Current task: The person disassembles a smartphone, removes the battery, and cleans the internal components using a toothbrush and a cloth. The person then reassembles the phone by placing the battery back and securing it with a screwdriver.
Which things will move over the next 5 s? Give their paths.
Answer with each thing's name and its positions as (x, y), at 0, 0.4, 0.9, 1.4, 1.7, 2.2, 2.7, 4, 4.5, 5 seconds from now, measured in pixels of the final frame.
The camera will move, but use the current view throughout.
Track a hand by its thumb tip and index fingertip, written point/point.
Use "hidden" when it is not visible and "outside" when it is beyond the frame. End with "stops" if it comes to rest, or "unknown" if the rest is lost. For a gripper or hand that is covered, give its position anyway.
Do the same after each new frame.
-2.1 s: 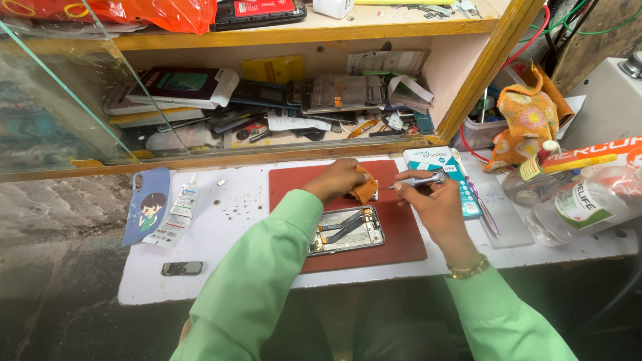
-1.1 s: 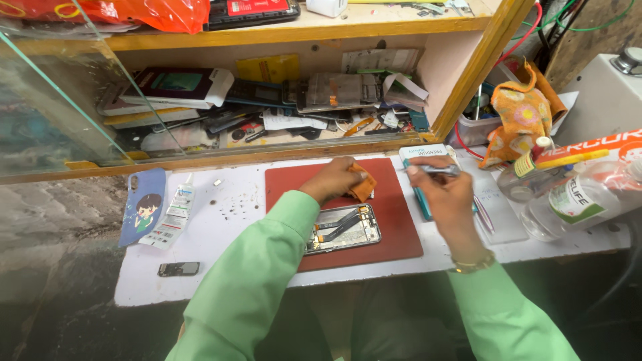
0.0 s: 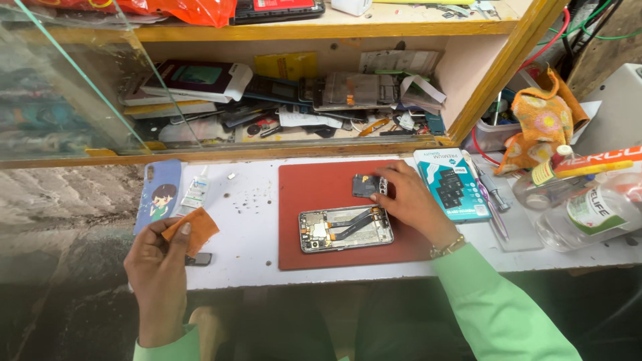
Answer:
small orange cloth: (196, 229) (191, 227) (225, 229) (211, 227) stops
black motherboard cover: (369, 186) (383, 178) (389, 176) (401, 173) (390, 171) stops
left hand: (184, 227)/(180, 219) (186, 229)/(173, 215) (214, 229)/(217, 217) (204, 231)/(204, 211) (257, 243)/(259, 228) (325, 258)/(312, 212) (326, 259)/(312, 204) (329, 258)/(323, 228) stops
right hand: (374, 197)/(376, 175) (384, 186)/(392, 172) (395, 175)/(395, 160) (407, 173)/(414, 158) (405, 174)/(402, 154) (408, 238)/(404, 212) (407, 241)/(403, 226) (337, 215)/(336, 219) (344, 222)/(341, 225) (341, 228)/(339, 230)

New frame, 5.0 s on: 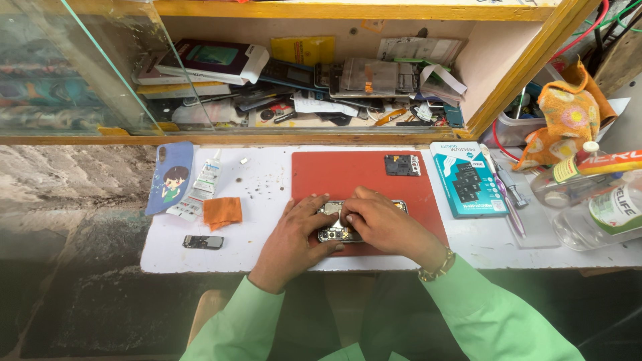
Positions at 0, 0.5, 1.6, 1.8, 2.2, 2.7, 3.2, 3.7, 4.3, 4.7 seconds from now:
right hand: (351, 219)/(349, 221) (351, 218)/(349, 222) (352, 228)/(347, 228) (351, 224)/(347, 225) (351, 218)/(349, 222) (391, 231)/(382, 220) outside (374, 269)/(380, 235) (373, 264)/(382, 231) (381, 259)/(393, 223)

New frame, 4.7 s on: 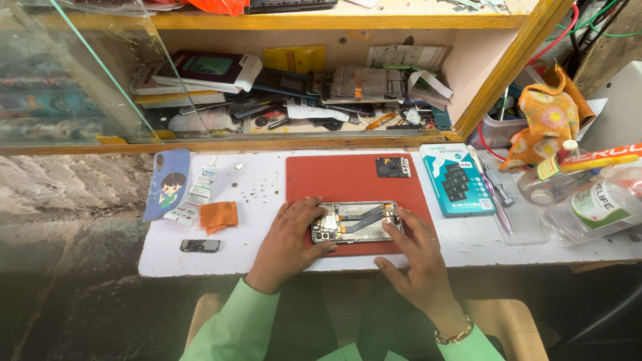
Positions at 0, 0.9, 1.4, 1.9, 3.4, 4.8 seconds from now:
teal battery box: (456, 180) (456, 180) (453, 178) (454, 157) (395, 254) (369, 320)
left hand: (332, 247)/(323, 212) (333, 238)/(320, 210) (333, 238)/(319, 210) (332, 237)/(319, 209) (336, 251)/(337, 232) (369, 342)/(411, 300)
right hand: (376, 259)/(386, 224) (399, 246)/(405, 224) (437, 205)/(470, 184) (466, 185)/(476, 176) (448, 281)/(452, 260) (402, 301)/(400, 286)

